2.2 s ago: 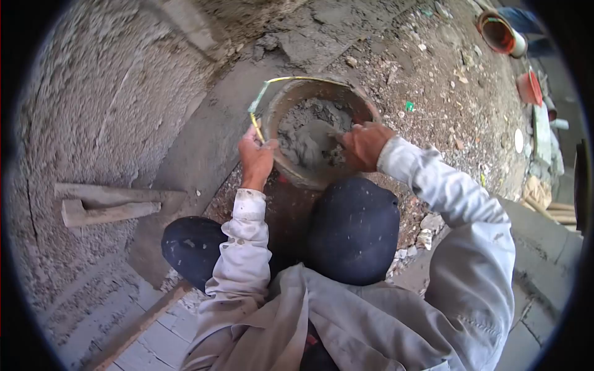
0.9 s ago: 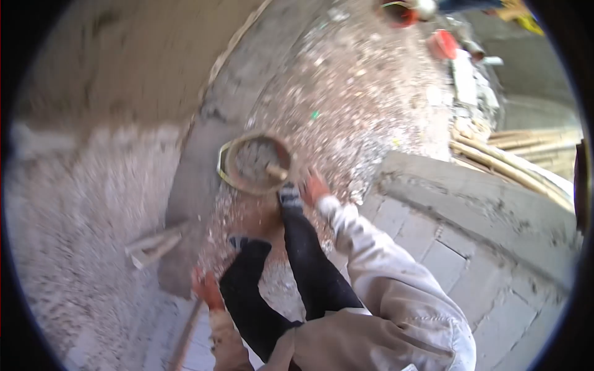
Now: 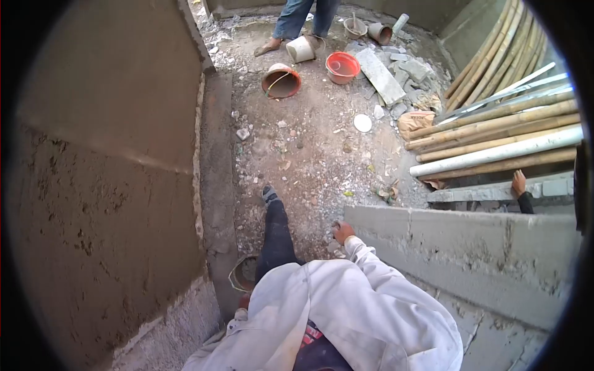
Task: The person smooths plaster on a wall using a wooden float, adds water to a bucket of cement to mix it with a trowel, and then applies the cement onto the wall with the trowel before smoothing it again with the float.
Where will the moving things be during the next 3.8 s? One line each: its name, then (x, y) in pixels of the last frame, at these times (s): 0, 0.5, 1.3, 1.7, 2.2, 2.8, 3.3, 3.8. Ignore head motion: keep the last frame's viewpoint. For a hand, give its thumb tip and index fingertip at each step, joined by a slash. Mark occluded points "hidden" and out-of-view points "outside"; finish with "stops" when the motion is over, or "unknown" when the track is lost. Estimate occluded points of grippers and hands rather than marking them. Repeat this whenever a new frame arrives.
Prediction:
red plastic water bucket: (343, 68) (343, 68) (344, 68) (340, 66) (314, 82) (258, 191) (268, 245) (303, 273)
clear plastic cup with red label: (337, 67) (337, 67) (335, 63) (333, 61) (308, 82) (259, 196) (267, 248) (300, 273)
left hand: (255, 295)/(252, 296) (219, 155)/(216, 154) (291, 117)/(289, 124) (294, 139)/(293, 142) (330, 233)/(332, 233) (322, 306)/(318, 307) (364, 325)/(360, 325) outside
right hand: (333, 230)/(335, 226) (349, 134)/(349, 133) (335, 80)/(339, 79) (343, 59)/(348, 63) (311, 59)/(316, 66) (255, 168)/(259, 172) (263, 236)/(268, 238) (301, 265)/(305, 268)

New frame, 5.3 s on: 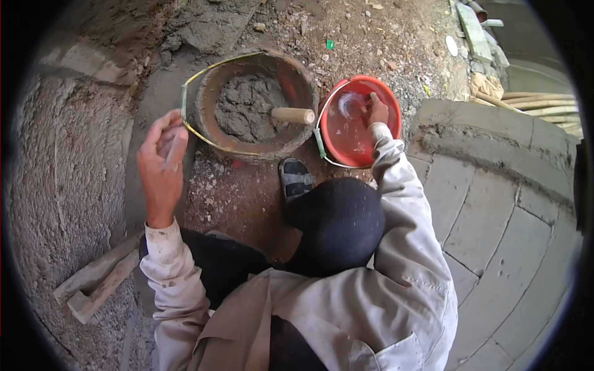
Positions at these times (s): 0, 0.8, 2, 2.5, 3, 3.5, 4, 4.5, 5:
trowel with wooden handle: (282, 115) (282, 115) (282, 115) (282, 115) (282, 115) (270, 120) (282, 112) (275, 116) (283, 145)
red plastic water bucket: (359, 122) (359, 122) (352, 92) (358, 53) (368, 54) stops
clear plastic cup with red label: (354, 106) (309, 93) (336, 91) (344, 65) (352, 62) (362, 59) stops
left hand: (182, 131)/(176, 114) (115, 171)/(112, 150) (209, 151)/(191, 134) (195, 151)/(177, 140) unknown
right hand: (363, 101)/(367, 97) (326, 75)/(326, 75) (378, 64)/(382, 62) (385, 40)/(390, 39) (343, 40)/(340, 19) (275, 127)/(278, 115) (288, 126)/(291, 113) (290, 128)/(293, 117) (290, 153)/(291, 145)

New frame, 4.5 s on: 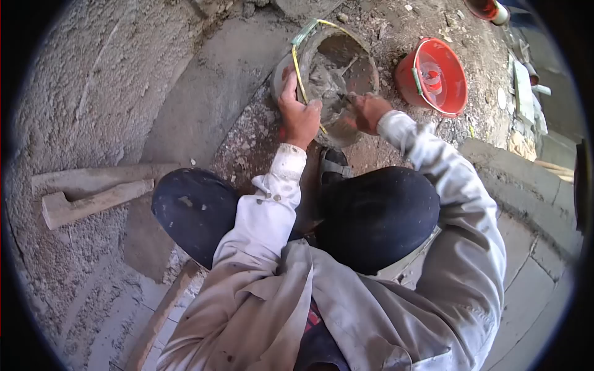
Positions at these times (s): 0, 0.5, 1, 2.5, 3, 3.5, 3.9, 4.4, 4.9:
trowel with wooden handle: (343, 97) (342, 126) (357, 113) (351, 82) (331, 90) (344, 116) (348, 101) (347, 90) (356, 114)
left hand: (312, 97)/(303, 70) (298, 98)/(291, 72) (305, 90)/(299, 63) (306, 97)/(301, 73) (295, 108)/(287, 81) (325, 93)/(321, 64) (319, 94)/(316, 68) (330, 108)/(329, 78) (310, 93)/(303, 66)
right hand: (355, 113)/(359, 104) (349, 135)/(350, 129) (362, 129)/(358, 120) (356, 89)/(361, 88) (335, 96)/(330, 95) (359, 123)/(353, 114) (360, 118)/(349, 106) (358, 105)/(349, 89) (368, 121)/(364, 118)

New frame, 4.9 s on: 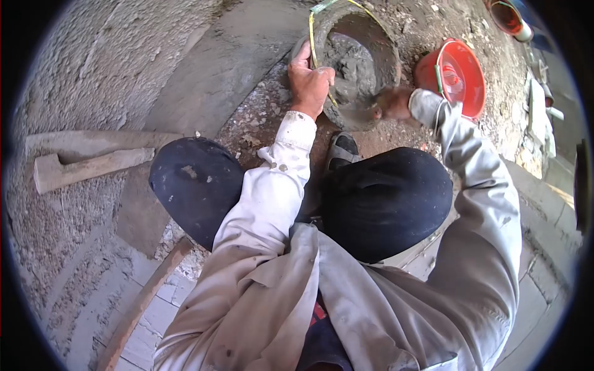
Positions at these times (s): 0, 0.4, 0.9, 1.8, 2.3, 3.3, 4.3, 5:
cement bucket with yellow handle: (353, 67) (355, 70) (358, 66) (356, 72) (356, 68) (376, 69) (363, 70) (361, 69)
trowel with wooden handle: (373, 102) (364, 76) (360, 96) (390, 63) (374, 74) (382, 91) (382, 91) (368, 93)
clear plastic cup with red label: (451, 80) (451, 80) (451, 80) (451, 80) (451, 80) (444, 78) (431, 38) (453, 69)
left hand: (332, 71)/(328, 43) (337, 80)/(338, 52) (334, 74)/(336, 48) (339, 82)/(338, 52) (329, 82)/(326, 53) (343, 82)/(341, 48) (333, 77)/(332, 48) (339, 81)/(337, 52)
right hand: (385, 111)/(381, 108) (370, 99)/(369, 86) (375, 113)/(367, 98) (407, 77)/(400, 66) (382, 83)/(379, 83) (461, 79)/(461, 73) (456, 40)/(465, 47) (374, 111)/(377, 99)

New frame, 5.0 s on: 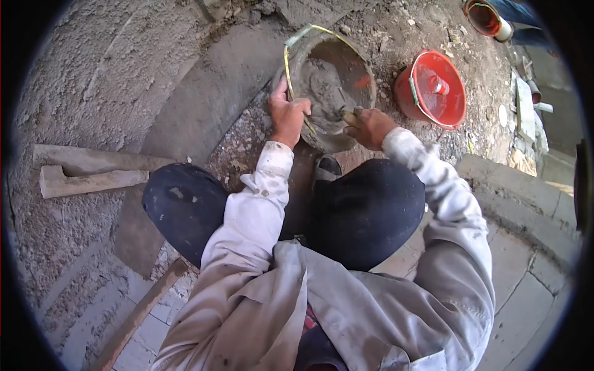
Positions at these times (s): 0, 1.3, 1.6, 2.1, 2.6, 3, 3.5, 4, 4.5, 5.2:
cement bucket with yellow handle: (329, 91) (256, 106) (269, 88) (223, 165) (210, 185) (211, 203) (237, 198) (245, 183) stops
trowel with wooden handle: (343, 113) (286, 115) (289, 127) (252, 129) (261, 135) (236, 173) (236, 169) (289, 196) (278, 190) (288, 192)
left hand: (308, 104)/(305, 77) (232, 133)/(211, 107) (261, 115)/(231, 92) (212, 180)/(190, 155) (198, 186)/(182, 168) (200, 216)/(182, 196) (221, 213)/(200, 185) (218, 205)/(201, 186) (227, 208)/(205, 186) (235, 201)/(213, 175)
right hand: (348, 130)/(352, 118) (307, 123)/(297, 110) (309, 128)/(302, 125) (261, 152)/(266, 145) (256, 165)/(270, 156) (236, 192)/(244, 184) (245, 175)/(234, 168) (281, 200)/(285, 206) (282, 206)/(288, 202) (292, 204)/(289, 203)

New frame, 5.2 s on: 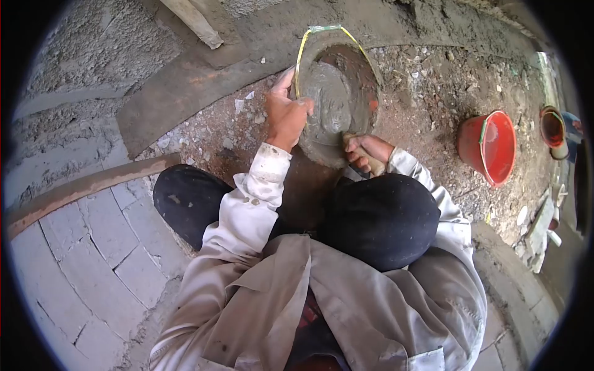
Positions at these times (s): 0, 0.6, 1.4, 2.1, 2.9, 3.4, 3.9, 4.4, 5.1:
cement bucket with yellow handle: (334, 97) (342, 98) (348, 99) (340, 103) (345, 97) (353, 101) (338, 105) (343, 101) (353, 104)
trowel with wooden handle: (347, 139) (398, 111) (477, 1) (372, 142) (514, 97) (384, 129) (404, 133) hidden (348, 138)
left hand: (312, 103)/(307, 68) (306, 97)/(298, 67) (304, 106)/(304, 67) (301, 110)/(300, 77) (302, 112)/(301, 73) (320, 116)/(316, 77) (303, 111)/(299, 77) (303, 116)/(300, 77) (321, 126)/(321, 89)
right hand: (350, 149)/(346, 148) (412, 136)/(394, 129) (452, 15)/(467, 17) (395, 167)/(379, 160) (490, 45)/(504, 57) (382, 151)/(379, 151) (417, 169)/(404, 155) unknown

